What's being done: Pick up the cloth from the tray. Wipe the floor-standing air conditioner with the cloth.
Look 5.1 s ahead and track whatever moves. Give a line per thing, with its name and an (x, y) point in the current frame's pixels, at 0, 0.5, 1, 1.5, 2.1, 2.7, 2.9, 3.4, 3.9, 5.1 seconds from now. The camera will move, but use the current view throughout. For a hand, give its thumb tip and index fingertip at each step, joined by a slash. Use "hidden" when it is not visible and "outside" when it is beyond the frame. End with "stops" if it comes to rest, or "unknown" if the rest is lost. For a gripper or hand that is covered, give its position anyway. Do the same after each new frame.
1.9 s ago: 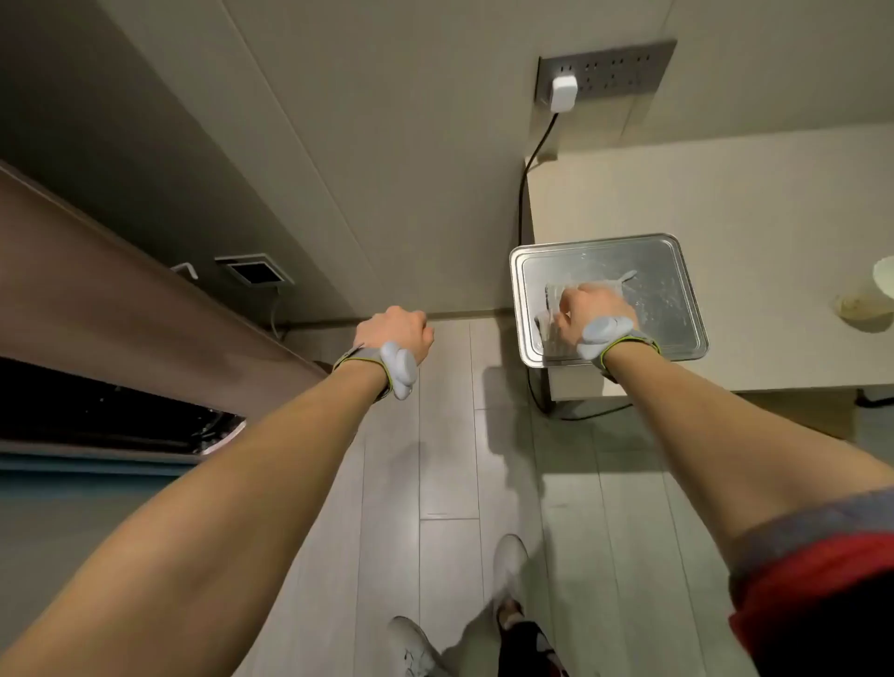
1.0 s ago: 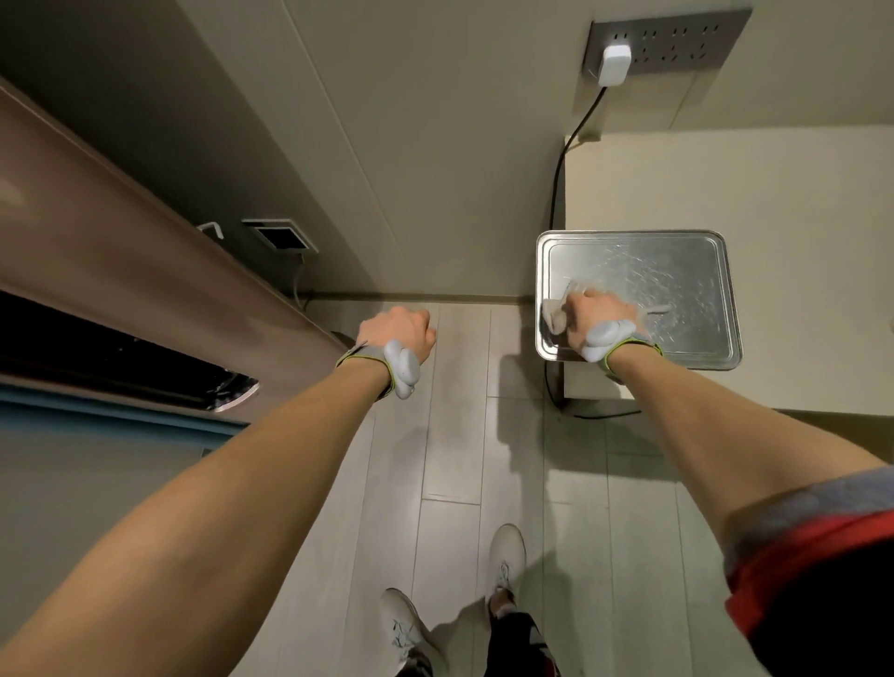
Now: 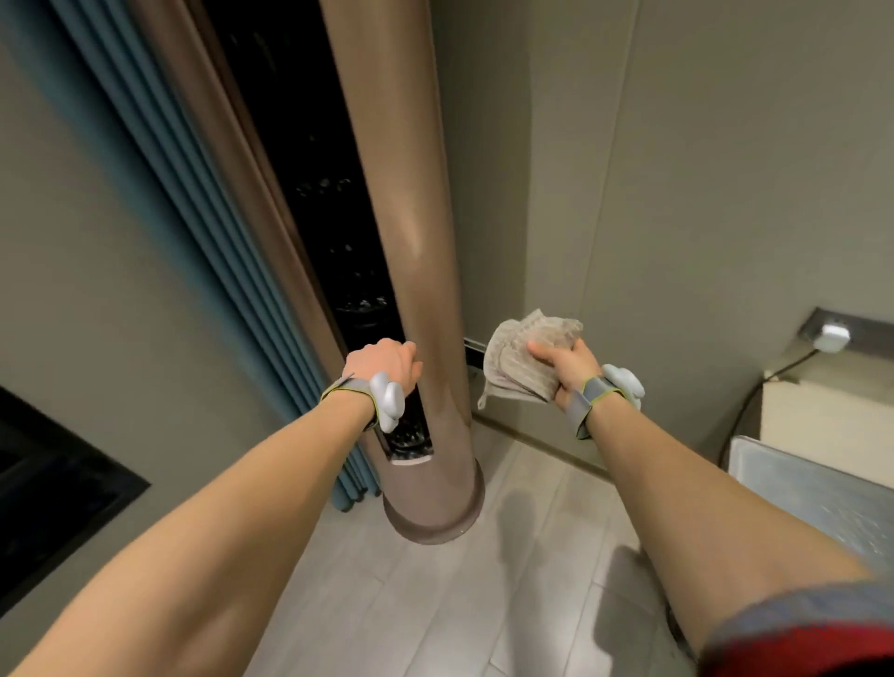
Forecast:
beige ribbed cloth: (524, 357) (399, 290) (368, 231) (323, 136) (269, 51) (288, 32) (288, 45) (270, 50) (257, 35) (288, 120)
left hand: (414, 357)/(399, 365) (255, 289)/(246, 298) (207, 216)/(198, 223) (189, 102)/(173, 101) (171, 3)/outside (177, 11)/outside (177, 11)/outside (181, 13)/(125, 1) (177, 5)/outside (183, 6)/outside
right hand: (522, 345)/(538, 335) (402, 289)/(410, 277) (361, 222)/(384, 214) (311, 117)/(341, 113) (261, 30)/(275, 30) (295, 24)/(308, 16) (278, 59)/(304, 55) (291, 86)/(269, 54) (269, 85)/(245, 43) (302, 174)/(272, 90)

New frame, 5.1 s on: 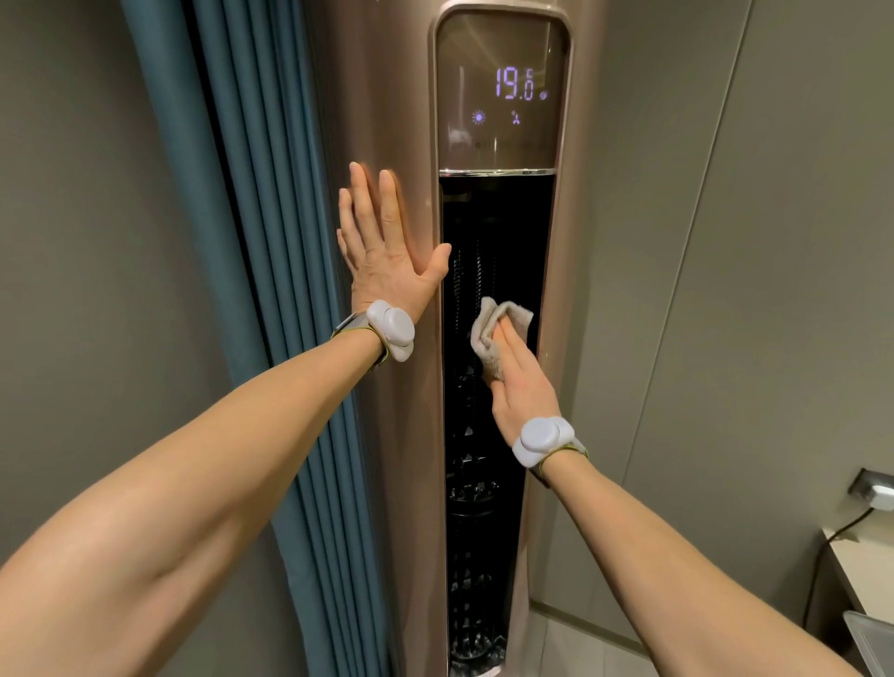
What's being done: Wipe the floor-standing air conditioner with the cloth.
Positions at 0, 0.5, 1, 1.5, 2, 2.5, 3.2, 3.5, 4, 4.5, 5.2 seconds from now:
beige ribbed cloth: (497, 331) (496, 367) (489, 283) (478, 320) (480, 330) (482, 259) (481, 267) (480, 357) (468, 301) (457, 328) (457, 295)
right hand: (503, 379)/(494, 307) (511, 412)/(492, 347) (489, 313)/(488, 270) (475, 354)/(482, 302) (472, 363)/(480, 318) (477, 295)/(486, 247) (474, 303)/(486, 256) (469, 382)/(480, 338) (462, 310)/(464, 269) (448, 352)/(462, 300) (443, 320)/(460, 272)

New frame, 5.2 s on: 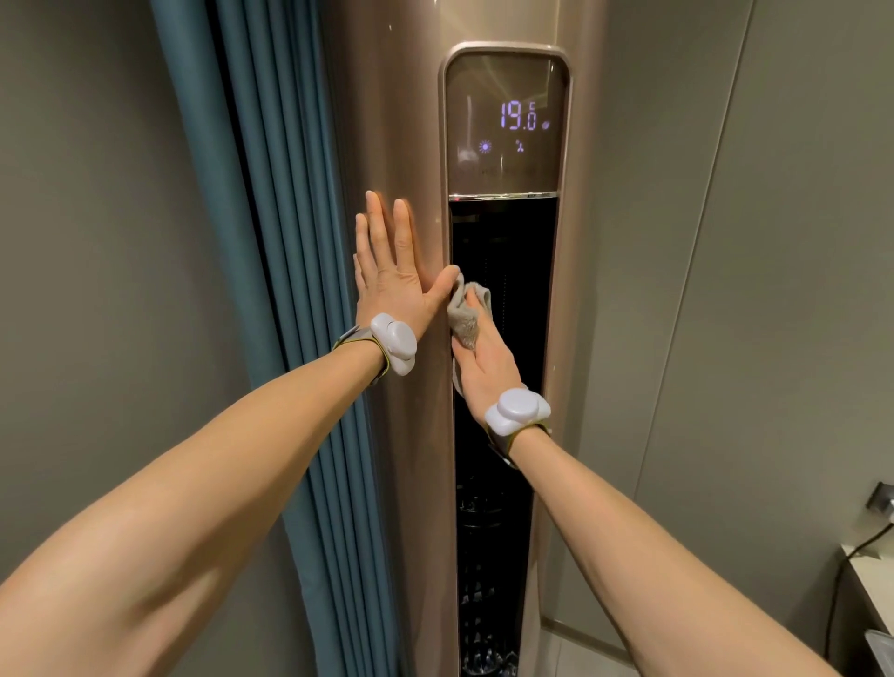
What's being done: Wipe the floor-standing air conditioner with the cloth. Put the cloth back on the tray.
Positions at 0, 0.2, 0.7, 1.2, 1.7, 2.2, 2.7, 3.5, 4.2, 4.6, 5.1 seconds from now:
beige ribbed cloth: (465, 313) (466, 362) (466, 285) (464, 385) (462, 325) (478, 374) (527, 365) (513, 525) outside outside outside
left hand: (455, 266)/(393, 204) (455, 266)/(392, 207) (456, 261)/(392, 207) (453, 262)/(392, 208) (457, 265)/(392, 209) (454, 263)/(392, 209) (455, 265)/(392, 210) (438, 477)/(425, 449) (659, 655)/outside outside outside
right hand: (452, 336)/(468, 291) (452, 384)/(469, 338) (449, 313)/(469, 271) (452, 408)/(464, 358) (455, 359)/(465, 308) (481, 375)/(486, 338) (541, 361)/(533, 369) (524, 501)/(515, 511) (713, 657)/(693, 652) outside outside

